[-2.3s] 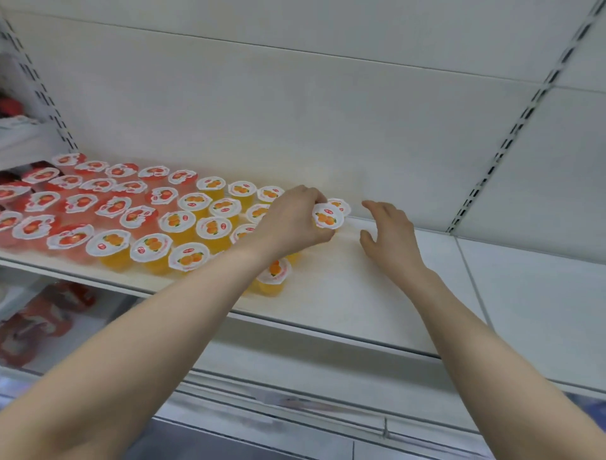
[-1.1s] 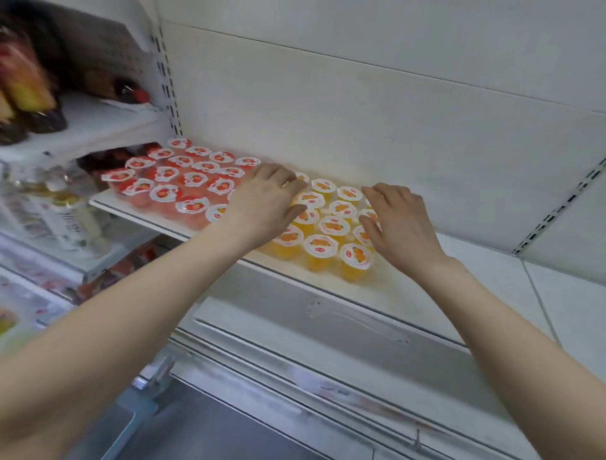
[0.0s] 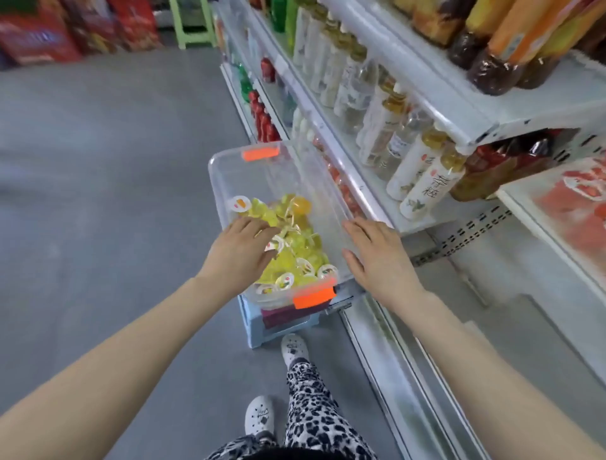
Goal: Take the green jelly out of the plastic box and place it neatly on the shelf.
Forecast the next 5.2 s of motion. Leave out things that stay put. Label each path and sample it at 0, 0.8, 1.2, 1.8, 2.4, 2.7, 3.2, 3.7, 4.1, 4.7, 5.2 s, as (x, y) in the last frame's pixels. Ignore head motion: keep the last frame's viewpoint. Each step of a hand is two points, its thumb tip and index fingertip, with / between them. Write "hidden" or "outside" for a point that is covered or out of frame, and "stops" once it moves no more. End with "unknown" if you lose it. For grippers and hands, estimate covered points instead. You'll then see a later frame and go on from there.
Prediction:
orange jelly cup: hidden hidden (288, 204) (294, 205) (319, 195) (378, 227) outside hidden hidden outside outside
orange jelly cup: (241, 204) (241, 204) hidden hidden (275, 198) (310, 218) (469, 283) outside outside outside outside
left hand: (273, 250)/(272, 235) (243, 225)/(243, 211) (254, 205)/(254, 191) (246, 204)/(250, 194) (279, 206)/(274, 187) (315, 230)/(314, 203) (467, 301)/(483, 258) outside outside outside outside
right hand: (348, 250)/(349, 225) (301, 205)/(288, 195) (296, 213)/(288, 195) (299, 214)/(294, 198) (311, 207)/(322, 197) (366, 232)/(381, 225) (599, 347)/outside outside outside outside outside

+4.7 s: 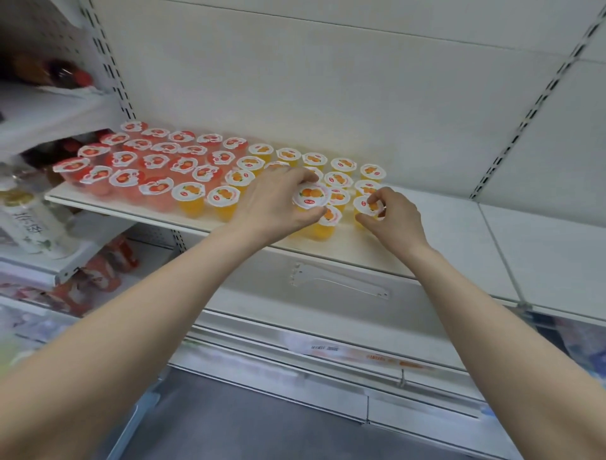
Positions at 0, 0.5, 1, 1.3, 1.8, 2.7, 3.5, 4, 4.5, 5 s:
orange jelly cup: (311, 198) (363, 231) (363, 233) (360, 232) hidden hidden hidden hidden hidden hidden
left hand: (324, 209)/(315, 179) (372, 242)/(364, 211) (374, 245)/(357, 219) (368, 234)/(349, 211) (240, 206)/(232, 186) outside outside outside outside outside
right hand: (357, 215)/(369, 205) (402, 210)/(400, 192) (401, 200)/(400, 183) (391, 193)/(391, 176) (308, 198)/(313, 176) outside outside outside outside outside

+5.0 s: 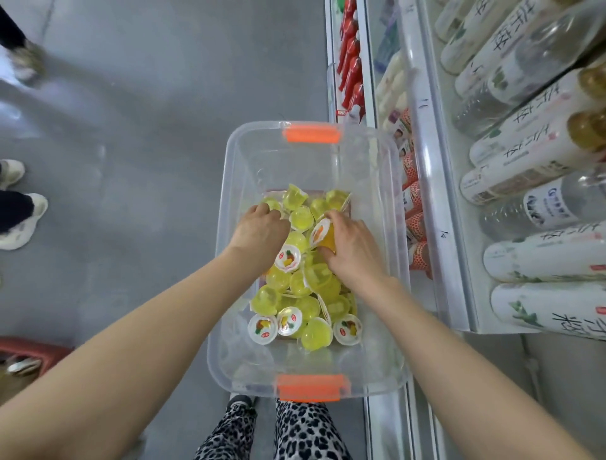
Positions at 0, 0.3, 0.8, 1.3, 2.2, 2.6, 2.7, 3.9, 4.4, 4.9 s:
orange jelly cup: (324, 235) (330, 194) (333, 205) (348, 209) outside hidden hidden hidden hidden hidden
orange jelly cup: (264, 275) (271, 267) (284, 254) (297, 239) outside hidden hidden hidden hidden hidden
left hand: (269, 236)/(280, 223) (267, 258)/(275, 244) (270, 269)/(285, 243) (308, 253)/(304, 226) outside unknown
right hand: (318, 246)/(327, 213) (326, 206)/(339, 168) (326, 216)/(340, 178) (339, 222)/(356, 191) outside unknown

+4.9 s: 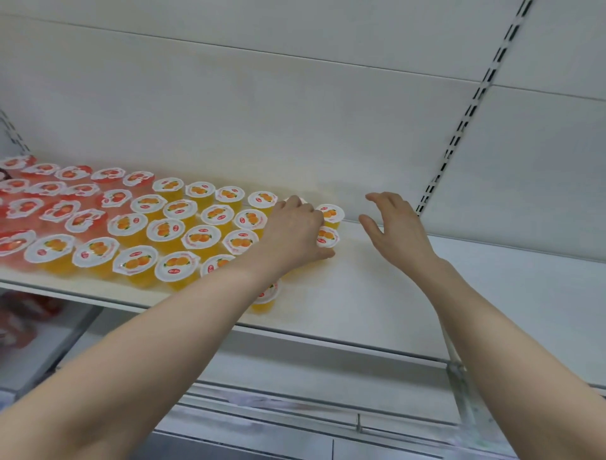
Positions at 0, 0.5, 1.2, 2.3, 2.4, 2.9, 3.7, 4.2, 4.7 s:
left hand: (335, 248)/(317, 222) (297, 226)/(285, 198) outside outside outside outside outside outside outside
right hand: (364, 218)/(370, 199) (338, 212)/(345, 189) outside/(29, 254) outside outside outside outside outside outside

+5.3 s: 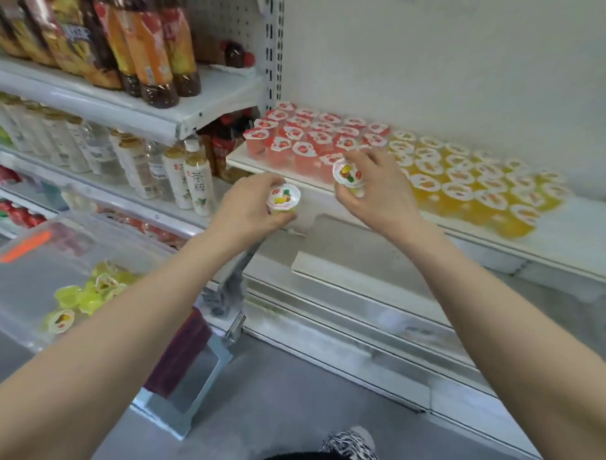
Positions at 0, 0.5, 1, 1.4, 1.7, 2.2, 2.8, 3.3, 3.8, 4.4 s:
green jelly cup: (347, 175) (577, 176) (576, 213) (567, 213) stops
green jelly cup: (283, 198) (483, 165) (538, 168) (552, 178) (585, 201) (566, 231) stops
left hand: (295, 215)/(282, 185) (500, 183)/(480, 155) (562, 184)/(530, 155) (577, 196)/(546, 168) outside/(579, 188) (577, 252)/(554, 218) (555, 194)/(518, 177) (363, 177)/(341, 159) (134, 262)/(119, 250) (81, 323)/(72, 311)
right hand: (340, 186)/(347, 159) (563, 183)/(576, 158) (565, 221)/(579, 209) (557, 218)/(568, 209) outside/(597, 198) outside/(602, 185) (591, 179)/(581, 170) (428, 177)/(426, 161) (218, 237)/(212, 217) (155, 297)/(137, 296)

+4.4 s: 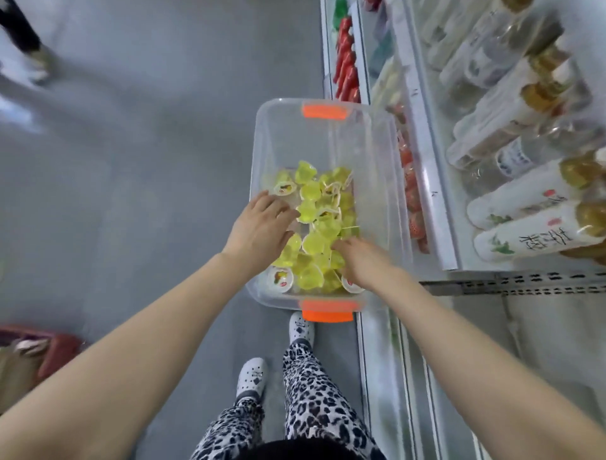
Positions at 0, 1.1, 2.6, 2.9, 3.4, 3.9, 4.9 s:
green jelly cup: hidden (286, 237) outside hidden hidden hidden hidden
left hand: (286, 237)/(291, 218) (331, 241)/(323, 217) outside unknown
right hand: (343, 267)/(335, 245) (361, 197)/(368, 177) unknown

